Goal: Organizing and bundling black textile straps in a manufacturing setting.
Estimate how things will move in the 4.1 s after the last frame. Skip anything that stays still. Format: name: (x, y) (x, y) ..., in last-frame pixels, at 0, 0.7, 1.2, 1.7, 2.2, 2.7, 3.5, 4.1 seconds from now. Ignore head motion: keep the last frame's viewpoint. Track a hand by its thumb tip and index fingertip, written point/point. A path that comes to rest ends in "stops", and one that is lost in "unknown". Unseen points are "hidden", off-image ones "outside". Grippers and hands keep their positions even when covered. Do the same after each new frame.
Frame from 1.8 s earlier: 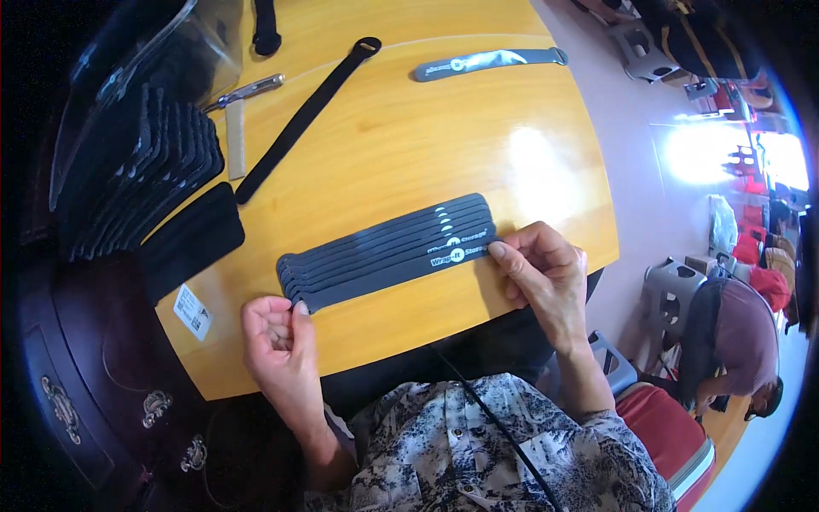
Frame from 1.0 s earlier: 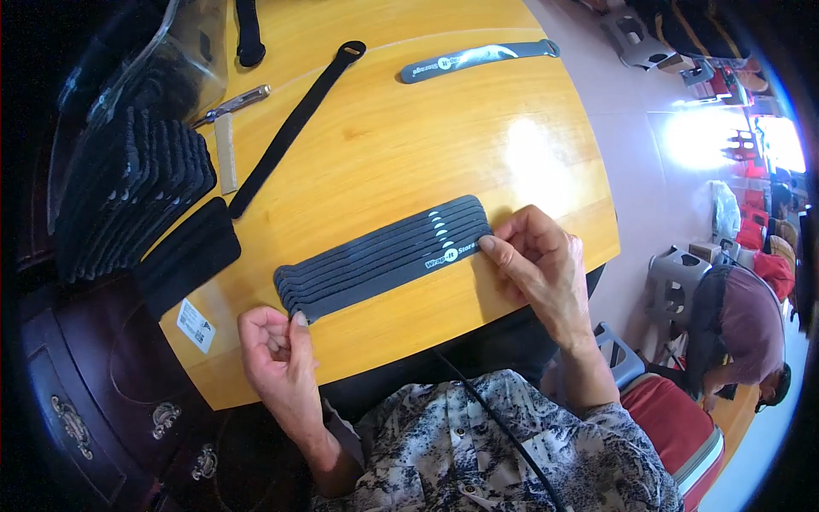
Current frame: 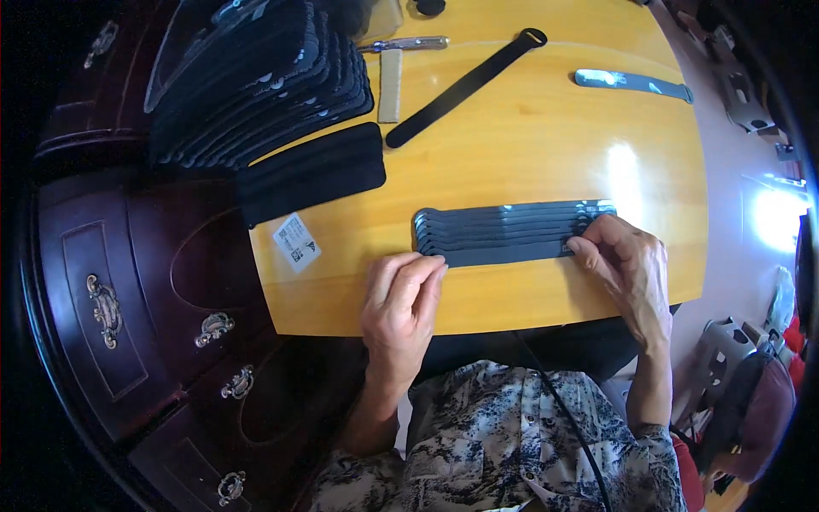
dark strap with white logo: (637, 82) (637, 82) (637, 82) (637, 82) (637, 82) (629, 88) (715, 237) (666, 313)
left hand: (439, 273)/(434, 260) (438, 271)/(433, 247) (440, 272)/(431, 234) (439, 270)/(430, 226) (436, 263)/(420, 220) (483, 247)/(449, 180) (463, 245)/(438, 182) (545, 348)/(546, 268)
right hand: (572, 244)/(593, 249) (584, 247)/(602, 253) (586, 249)/(604, 256) (586, 252)/(603, 258) (632, 169)/(639, 164) (605, 102)/(592, 76) (711, 256)/(717, 244) (683, 302)/(676, 286)

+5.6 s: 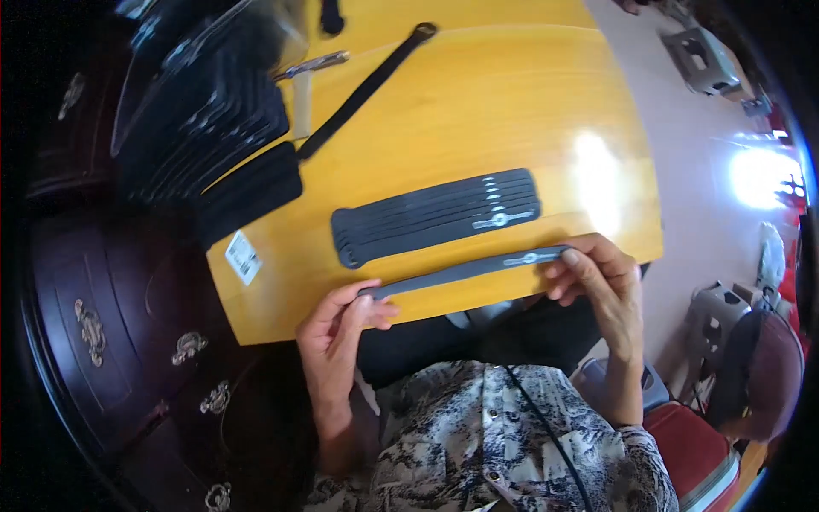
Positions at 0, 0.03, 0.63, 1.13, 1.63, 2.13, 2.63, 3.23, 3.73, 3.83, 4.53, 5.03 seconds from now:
dark strap with white logo: (463, 270) (462, 270) (440, 252) (442, 249) (439, 247) (439, 245) stops
left hand: (363, 302)/(368, 288) (362, 301)/(367, 285) (352, 276)/(341, 274) (357, 268)/(344, 269) (356, 267)/(344, 266) (350, 270)/(338, 270) unknown
right hand: (568, 250)/(554, 252) (569, 251)/(557, 254) (552, 239)/(557, 246) (555, 233)/(559, 237) (553, 229)/(558, 236) (543, 228)/(548, 235) (540, 226)/(547, 237) (537, 221)/(547, 234) (535, 215)/(550, 225) (537, 214)/(551, 222) (430, 217)/(448, 246) (500, 192)/(504, 221)

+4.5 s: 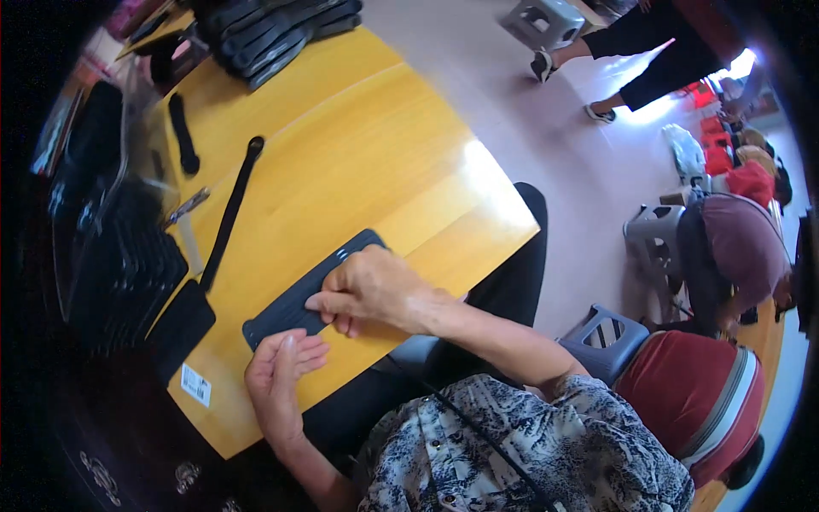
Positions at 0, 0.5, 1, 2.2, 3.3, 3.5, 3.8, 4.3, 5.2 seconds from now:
black strap with slotted head: (230, 212) (230, 212) (227, 219) (294, 198) (456, 327) (446, 326) (427, 332) (428, 343) (450, 266)
left hand: (285, 339)/(300, 334) (249, 350)/(268, 322) (232, 257)/(233, 244) (304, 236)/(294, 194) (394, 362)/(383, 332) (415, 358)/(400, 333) (430, 343)/(412, 320) (407, 326)/(385, 310) (391, 190)/(377, 183)
right hand: (311, 301)/(339, 317) (357, 255)/(376, 275) (445, 347)/(456, 367) (672, 457)/(671, 404) (470, 344)/(448, 319) (458, 340)/(436, 314) (451, 344)/(446, 328) (441, 370)/(431, 311) (511, 336)/(488, 326)

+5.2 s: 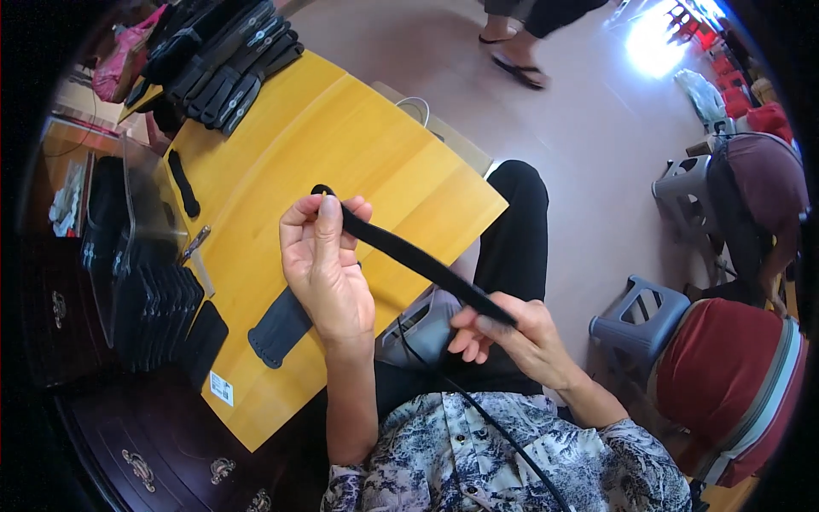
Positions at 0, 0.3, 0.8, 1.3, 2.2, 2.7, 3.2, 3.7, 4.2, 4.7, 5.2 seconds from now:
black strap with slotted head: (416, 260) (429, 260) (471, 298) (450, 208) (500, 250) (459, 338) (457, 338) (457, 338) (442, 335) stops
left hand: (323, 202)/(315, 198) (354, 199)/(347, 191) (431, 205)/(428, 198) (470, 267)/(461, 236) (435, 324)/(436, 301) (450, 355)/(449, 327) (440, 346)/(434, 320) (438, 349)/(430, 322) (431, 346)/(427, 325) (430, 344)/(426, 320) (429, 340)/(426, 321)
right hand: (480, 326)/(457, 317) (494, 326)/(479, 273) (525, 372)/(503, 360) (489, 292)/(495, 267) (449, 336)/(458, 285) (462, 335)/(485, 338) (451, 354)/(462, 338) (455, 356)/(454, 320) (454, 354)/(444, 325) stops

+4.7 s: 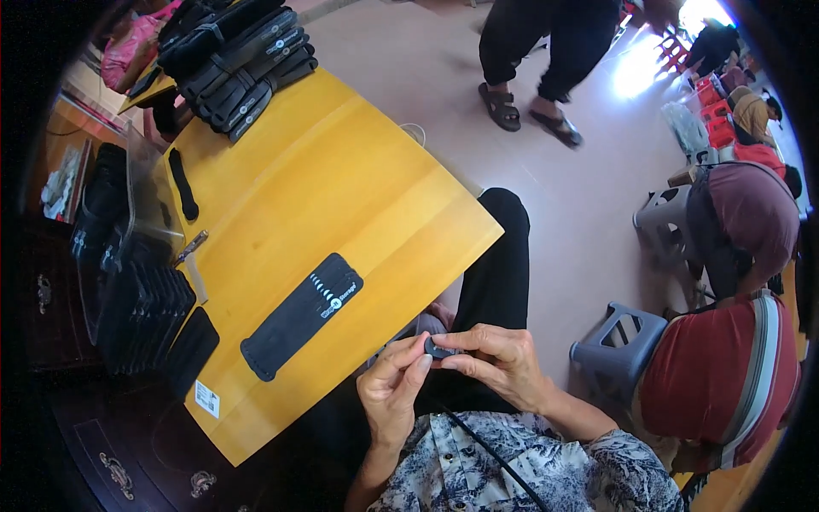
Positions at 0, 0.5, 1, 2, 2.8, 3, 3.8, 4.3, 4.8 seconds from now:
black strap with slotted head: (440, 351) (441, 350) (440, 349) (445, 353) (473, 328) (474, 318) (498, 336) (497, 341) (486, 315)
left hand: (426, 359)/(423, 336) (424, 355)/(422, 337) (421, 353)/(422, 335) (424, 353)/(431, 345) (468, 334)/(468, 332) (469, 320)/(469, 321) (479, 313)/(478, 312) (479, 318)/(476, 318) (481, 324)/(476, 312)
right hand: (450, 366)/(442, 336) (450, 363)/(442, 336) (452, 362)/(444, 334) (458, 370)/(454, 341) (480, 336)/(481, 328) (482, 318)/(484, 313) (486, 310)/(488, 312) (486, 315)/(487, 315) (490, 304)/(488, 308)

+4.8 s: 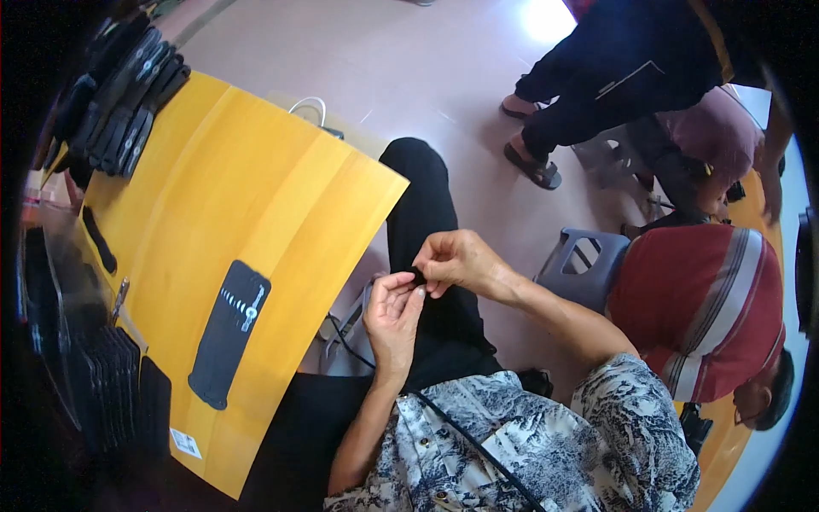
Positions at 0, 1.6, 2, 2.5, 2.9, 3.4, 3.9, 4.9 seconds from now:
black strap with slotted head: (421, 279) (414, 317) (411, 309) (432, 342) (407, 309) (410, 350) (406, 344) (395, 314)
left hand: (418, 289)/(410, 278) (411, 321)/(401, 306) (405, 311)/(401, 301) (408, 307)/(402, 295) (404, 317)/(395, 300) (388, 324)/(385, 307) (393, 334)/(376, 303) (399, 329)/(381, 299)
right hand: (421, 266)/(422, 271) (422, 323)/(441, 317) (412, 314)/(433, 314) (415, 297)/(425, 315) (413, 307)/(425, 311) (408, 327)/(424, 326) (408, 328)/(419, 324) (403, 317)/(412, 317)

